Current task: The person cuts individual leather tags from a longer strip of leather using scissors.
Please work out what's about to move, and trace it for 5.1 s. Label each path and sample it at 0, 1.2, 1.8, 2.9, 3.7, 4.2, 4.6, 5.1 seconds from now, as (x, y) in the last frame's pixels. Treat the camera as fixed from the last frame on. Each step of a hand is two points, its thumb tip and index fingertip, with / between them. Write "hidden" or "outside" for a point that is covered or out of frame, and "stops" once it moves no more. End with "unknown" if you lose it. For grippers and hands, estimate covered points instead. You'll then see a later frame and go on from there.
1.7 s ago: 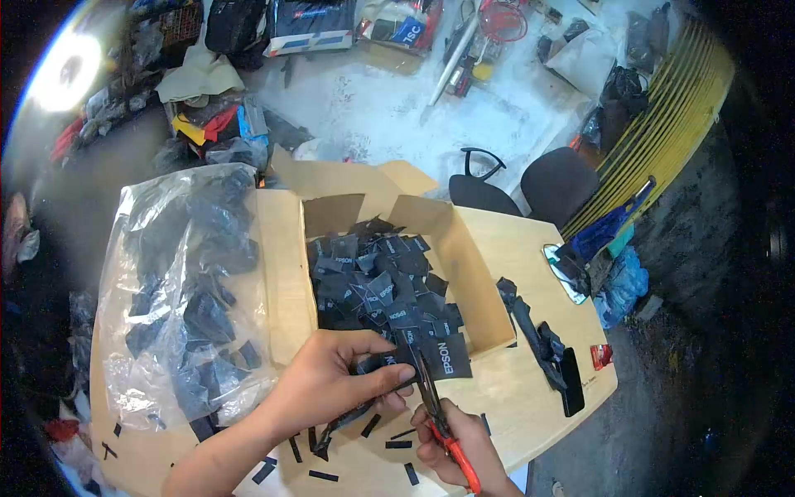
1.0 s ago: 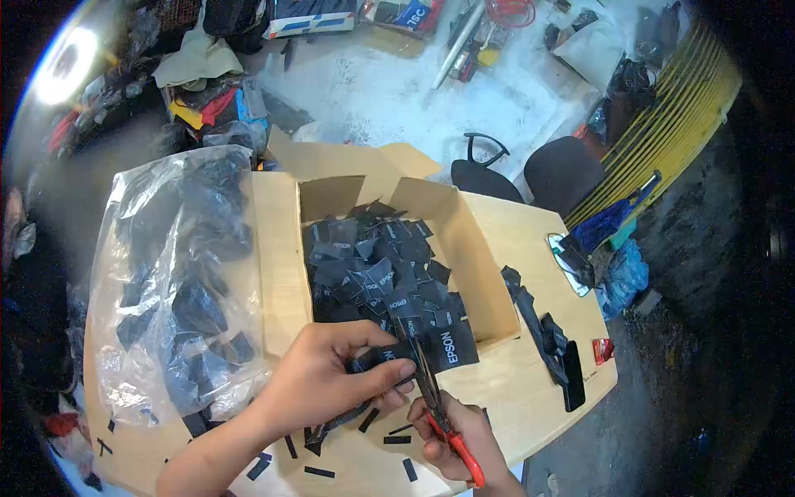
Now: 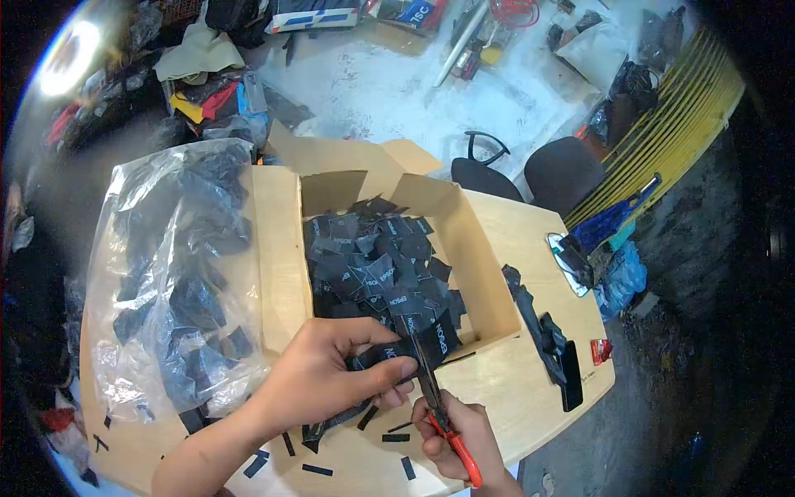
orange-handled scissors: (436, 405) (436, 403) (437, 403) (513, 366) (533, 341) (485, 419) (451, 429) (432, 409)
black leather strip of tags: (383, 354) (377, 355) (378, 354) (405, 389) (399, 364) (369, 345) (375, 348) (375, 350)
left hand: (408, 367)/(403, 366) (406, 368)/(401, 368) (408, 367)/(402, 368) (427, 395)/(425, 382) (412, 375)/(406, 378) (398, 348)/(398, 360) (400, 362)/(391, 370) (402, 365)/(395, 374)
right hand: (422, 448)/(422, 419) (409, 428)/(427, 421) (407, 423)/(426, 416) (452, 387)/(469, 362) (474, 351)/(497, 328) (474, 447)/(466, 410) (435, 456)/(434, 433) (425, 453)/(412, 409)

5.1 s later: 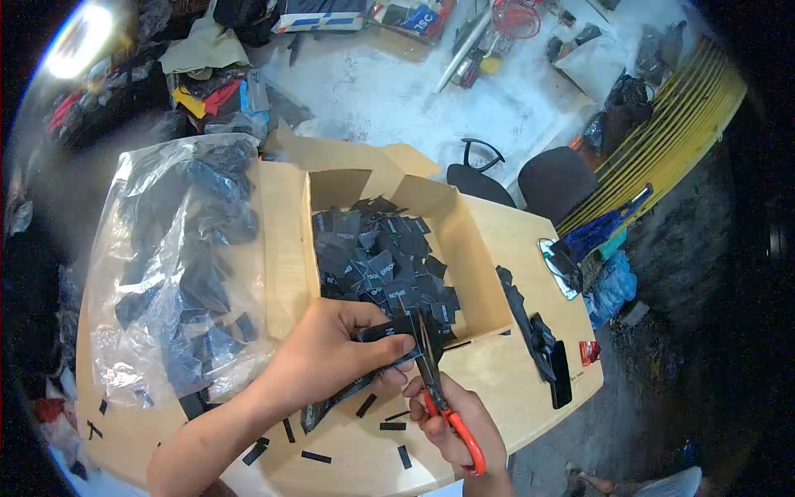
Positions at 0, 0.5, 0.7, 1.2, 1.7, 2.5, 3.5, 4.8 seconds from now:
orange-handled scissors: (434, 388) (433, 384) (432, 384) (433, 384) (432, 383) (432, 382) (432, 384) (518, 350)
black leather strip of tags: (383, 331) (386, 331) (385, 332) (386, 331) (384, 333) (381, 331) (379, 332) (411, 369)
left hand: (408, 343)/(400, 354) (410, 344)/(395, 352) (411, 344)/(395, 351) (404, 346)/(391, 351) (404, 346)/(390, 352) (406, 346)/(392, 352) (406, 346)/(394, 350) (434, 389)/(437, 342)
right hand: (431, 425)/(412, 392) (408, 421)/(414, 386) (407, 419)/(413, 387) (406, 422)/(414, 390) (412, 427)/(411, 388) (409, 418)/(420, 399) (419, 410)/(426, 403) (459, 371)/(480, 336)

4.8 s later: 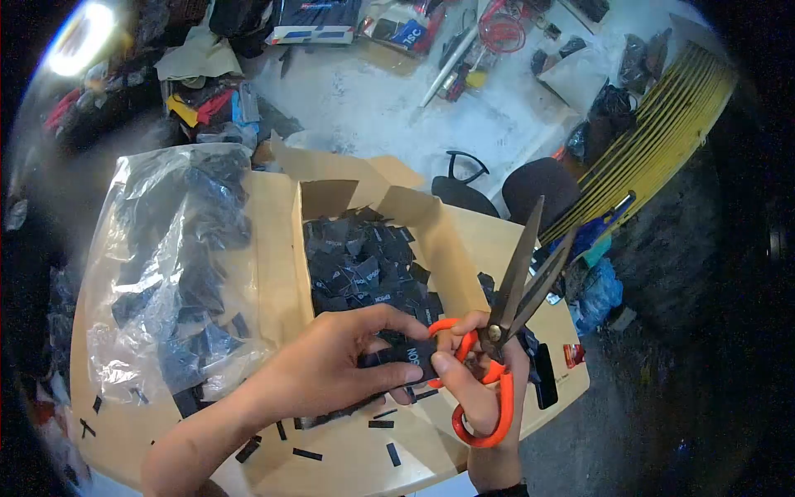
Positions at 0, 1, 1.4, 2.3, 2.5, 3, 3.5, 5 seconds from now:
orange-handled scissors: (493, 338) (449, 403) (428, 391) (421, 387) (421, 385) (418, 379) stops
black leather strip of tags: (395, 357) (367, 314) (373, 323) (374, 328) (374, 324) (374, 328) (371, 328) (365, 329)
left hand: (417, 374)/(419, 333) (389, 323)/(386, 332) (390, 332)/(388, 339) (393, 341)/(400, 284) (389, 337)/(382, 310) (391, 342)/(383, 341) (391, 340)/(382, 343) (391, 340)/(381, 347)
right hand: (439, 358)/(458, 326) (429, 430)/(430, 404) (405, 420)/(407, 392) (398, 417)/(398, 379) (396, 412)/(396, 377) (392, 408)/(398, 378) (395, 414)/(395, 380) (397, 397)/(406, 399)

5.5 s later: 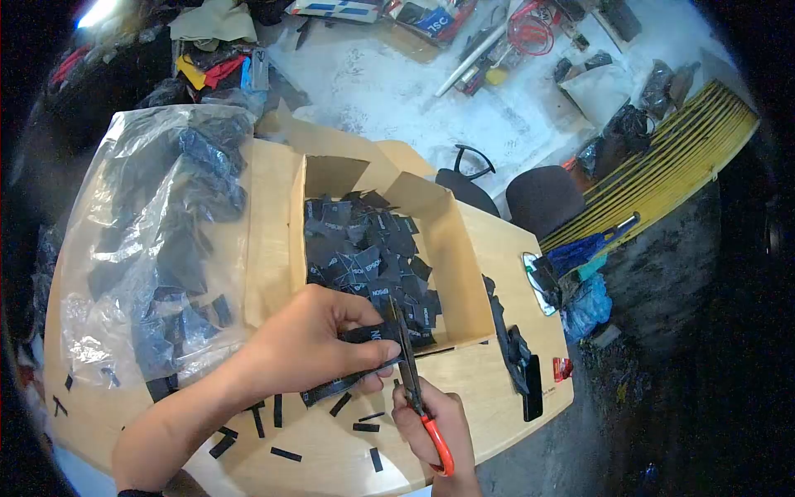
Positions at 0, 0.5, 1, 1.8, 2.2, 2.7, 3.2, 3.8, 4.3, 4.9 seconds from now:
orange-handled scissors: (412, 385) (419, 380) (501, 392) (516, 368) (524, 348) (480, 394) (438, 418) (426, 392) stops
black leather strip of tags: (365, 334) (367, 331) (410, 404) (415, 385) (415, 371) (380, 327) (385, 336) (376, 334) stops
left hand: (395, 350)/(383, 355) (397, 350)/(386, 352) (436, 424)/(427, 413) (427, 409)/(415, 398) (414, 387)/(404, 384) (399, 341)/(392, 351) (402, 350)/(391, 356) stops
right hand: (389, 405)/(402, 410) (398, 404)/(401, 398) (443, 410)/(459, 389) (459, 385)/(478, 356) (475, 363)/(492, 333) (498, 419)/(453, 385) (413, 442)/(415, 416) (415, 429)/(408, 400) (417, 435)/(407, 398) (409, 422)/(409, 404)

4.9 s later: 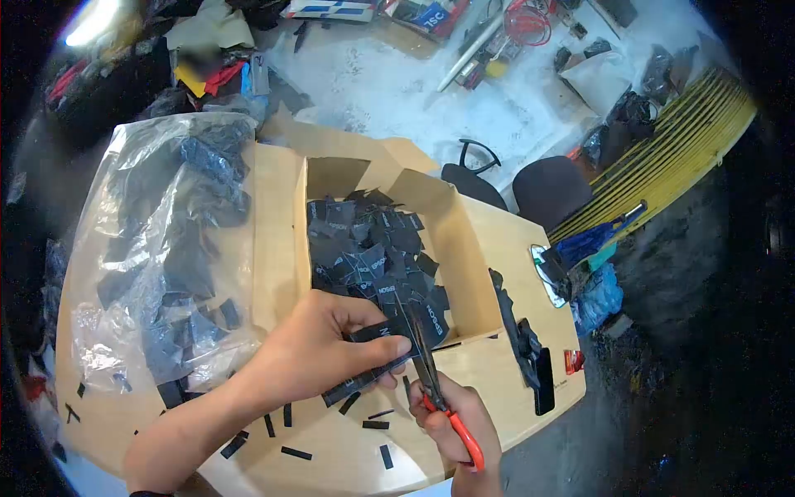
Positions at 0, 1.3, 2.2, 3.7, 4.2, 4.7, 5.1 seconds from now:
orange-handled scissors: (431, 385) (431, 383) (494, 375) (438, 401) (430, 388) (426, 381) (425, 379)
black leather strip of tags: (376, 331) (377, 332) (409, 395) (401, 321) (397, 317) (392, 316) (390, 315)
left hand: (403, 347)/(393, 355) (401, 346)/(394, 354) (428, 408)/(423, 401) (401, 330)/(396, 336) stops
right hand: (414, 419)/(416, 400) (402, 413)/(420, 399) (441, 391)/(460, 362) (416, 434)/(417, 402) (407, 423)/(409, 395) (394, 411)/(409, 391) (394, 406)/(410, 393)

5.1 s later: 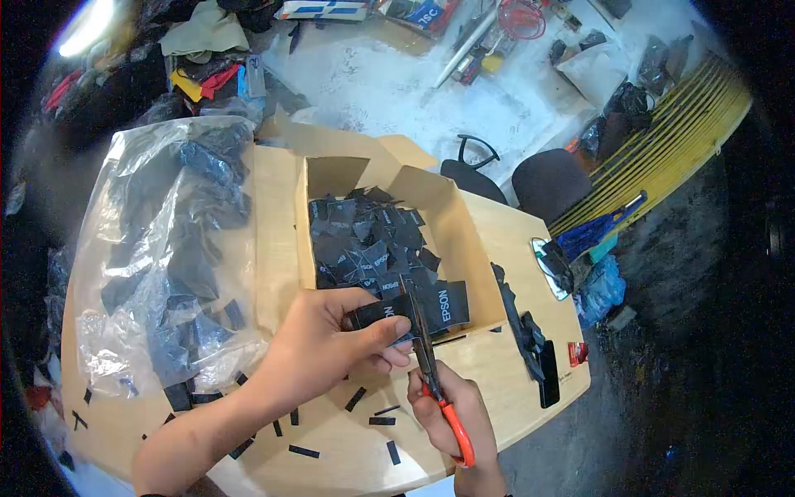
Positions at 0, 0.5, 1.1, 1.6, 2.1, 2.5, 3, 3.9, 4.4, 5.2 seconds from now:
orange-handled scissors: (430, 373) (430, 374) (430, 375) (430, 375) (490, 384) (521, 392) (530, 388) (521, 388) (450, 432) (452, 426)
black leather strip of tags: (393, 311) (392, 310) (379, 314) (377, 314) (397, 356) (445, 384) (442, 395) (436, 371) (429, 365) (429, 372)
left hand: (400, 325)/(396, 328) (402, 324)/(394, 331) (403, 327)/(396, 331) (403, 327)/(396, 331) (424, 372)/(420, 361) (455, 408)/(443, 391) (446, 410)/(445, 388) (450, 392)/(443, 386) (445, 384)/(439, 372) (440, 391)/(432, 383)
right hand: (400, 400)/(415, 388) (401, 396)/(417, 391) (401, 396)/(417, 391) (398, 395)/(418, 391) (480, 411)/(457, 387) (464, 401)/(484, 381) (471, 402)/(500, 366) (464, 397)/(490, 367) (404, 457)/(423, 414) (402, 456)/(423, 418)

